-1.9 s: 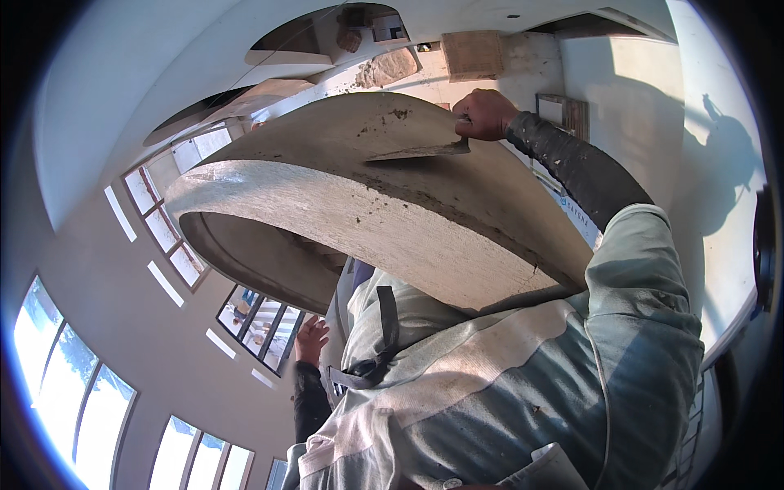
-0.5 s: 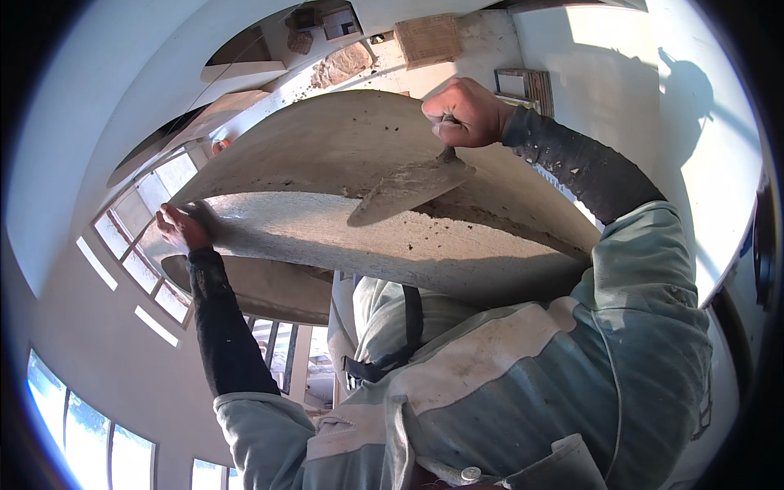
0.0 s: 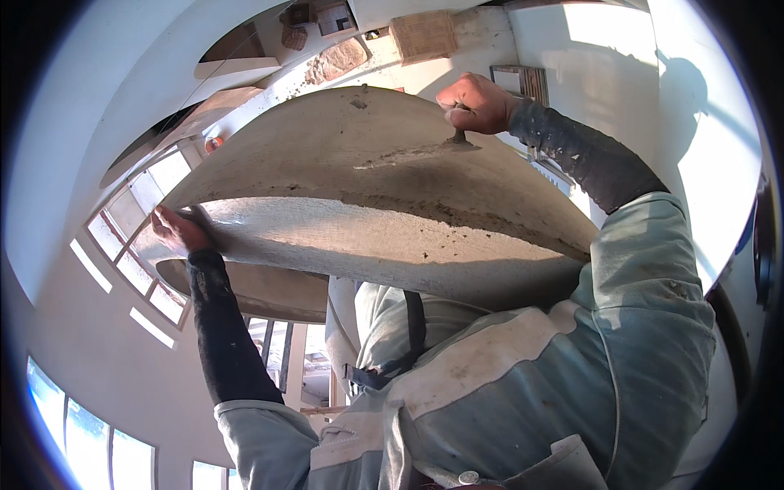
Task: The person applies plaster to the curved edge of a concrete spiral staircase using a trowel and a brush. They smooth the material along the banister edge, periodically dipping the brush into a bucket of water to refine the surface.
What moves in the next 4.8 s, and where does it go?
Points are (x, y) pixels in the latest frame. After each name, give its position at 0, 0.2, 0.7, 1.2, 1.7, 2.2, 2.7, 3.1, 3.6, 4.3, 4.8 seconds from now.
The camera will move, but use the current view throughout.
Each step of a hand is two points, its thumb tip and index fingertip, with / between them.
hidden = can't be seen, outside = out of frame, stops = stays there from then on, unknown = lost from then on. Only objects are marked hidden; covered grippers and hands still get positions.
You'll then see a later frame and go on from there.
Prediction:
pointed metal trowel with wooden handle: (426, 149) (458, 223) (441, 180) (391, 143) (370, 155) (379, 177) (373, 165) (336, 125) (301, 148) (304, 168) (309, 182)
left hand: (158, 210)/(157, 213) (160, 211)/(158, 213) (163, 206)/(156, 211) (162, 206)/(156, 214) (161, 204)/(155, 213) (163, 204)/(156, 215) (164, 204)/(157, 214) (165, 205)/(156, 214) (161, 211)/(154, 213) (141, 230)/(152, 236) (146, 226)/(155, 238)
right hand: (455, 121)/(467, 112) (468, 143)/(477, 133) (445, 129)/(458, 116) (418, 108)/(429, 101) (385, 111)/(399, 100) (373, 123)/(385, 110) (365, 113)/(377, 103) (353, 98)/(366, 87) (318, 111)/(331, 97) (317, 118)/(330, 108) (307, 120)/(318, 106)

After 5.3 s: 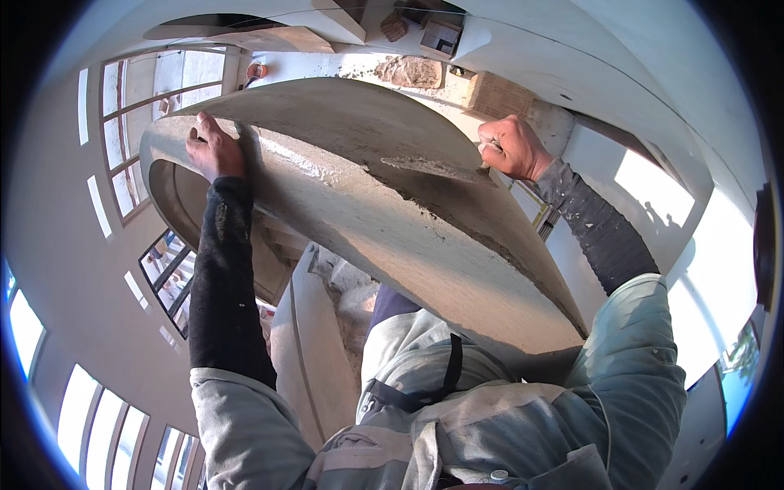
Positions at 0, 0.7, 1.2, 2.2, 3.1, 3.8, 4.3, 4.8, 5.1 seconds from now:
pointed metal trowel with wooden handle: (443, 170) (421, 187) (468, 127) (626, 146) (448, 35) (415, 169) (402, 182) (405, 206) (410, 146)
right hand: (487, 149)/(500, 149) (461, 139)/(477, 136) (484, 116)/(498, 121) (662, 203)/(675, 194) (489, 52)/(515, 61) (437, 125)/(452, 122) (426, 131)/(444, 126) (444, 135)/(456, 126) (450, 123)/(466, 122)

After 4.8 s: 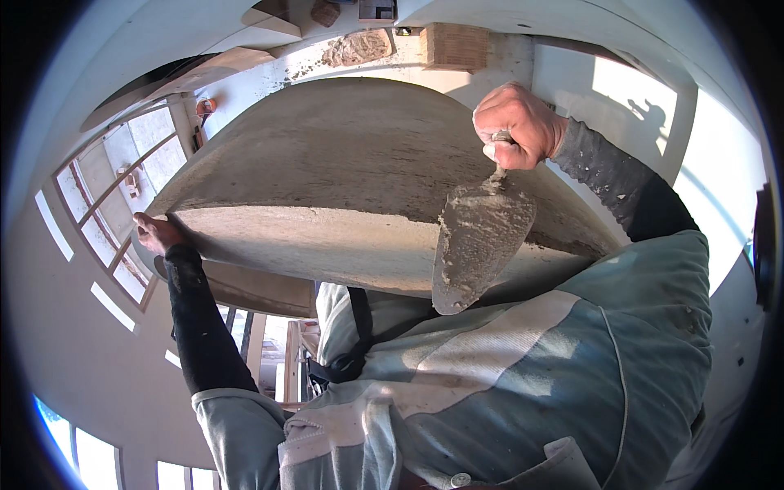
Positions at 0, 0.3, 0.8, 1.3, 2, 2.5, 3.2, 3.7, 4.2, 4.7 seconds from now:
pointed metal trowel with wooden handle: (485, 230) (448, 152) (445, 183) (452, 206) (435, 183) (407, 191) (355, 172) (351, 182) (343, 165) (299, 143)
right hand: (501, 145)/(509, 131) (483, 117)/(499, 112) (467, 127)/(477, 118) (455, 134)/(468, 122) (452, 121)/(467, 111) (422, 129)/(433, 114) (368, 116)/(381, 104) (348, 119)/(361, 102) (333, 110)/(347, 94) (312, 103)/(327, 89)

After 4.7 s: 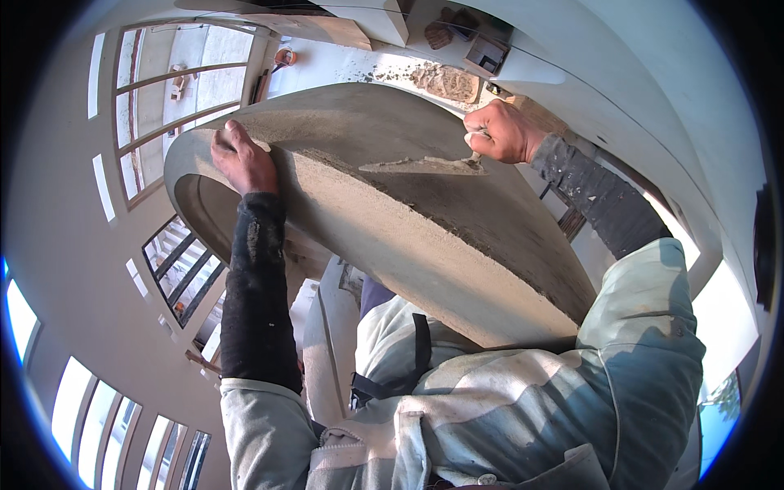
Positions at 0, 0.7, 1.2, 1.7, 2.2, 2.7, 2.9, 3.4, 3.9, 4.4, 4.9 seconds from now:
pointed metal trowel with wooden handle: (439, 165) (424, 191) (405, 156) (373, 123) (390, 174) (525, 245) (595, 154) (533, 304) (601, 360) (594, 460) (398, 364)
left hand: (230, 123)/(219, 132) (212, 147)/(218, 138) (211, 151)/(214, 141) (215, 143)/(223, 139) (210, 134)/(216, 137) (216, 126)/(215, 131) (214, 122)/(224, 126) (229, 107)/(226, 120) (242, 105)/(237, 115) (245, 97)/(239, 106) (257, 100)/(248, 93)
right hand: (474, 141)/(491, 138) (450, 142)/(467, 134) (435, 118)/(454, 111) (418, 98)/(440, 99) (441, 142)/(458, 140) (563, 208)/(575, 206) (636, 216)/(649, 215) (542, 385)/(561, 369) (586, 397)/(587, 391) (559, 443)/(563, 443) (386, 366)/(386, 368)

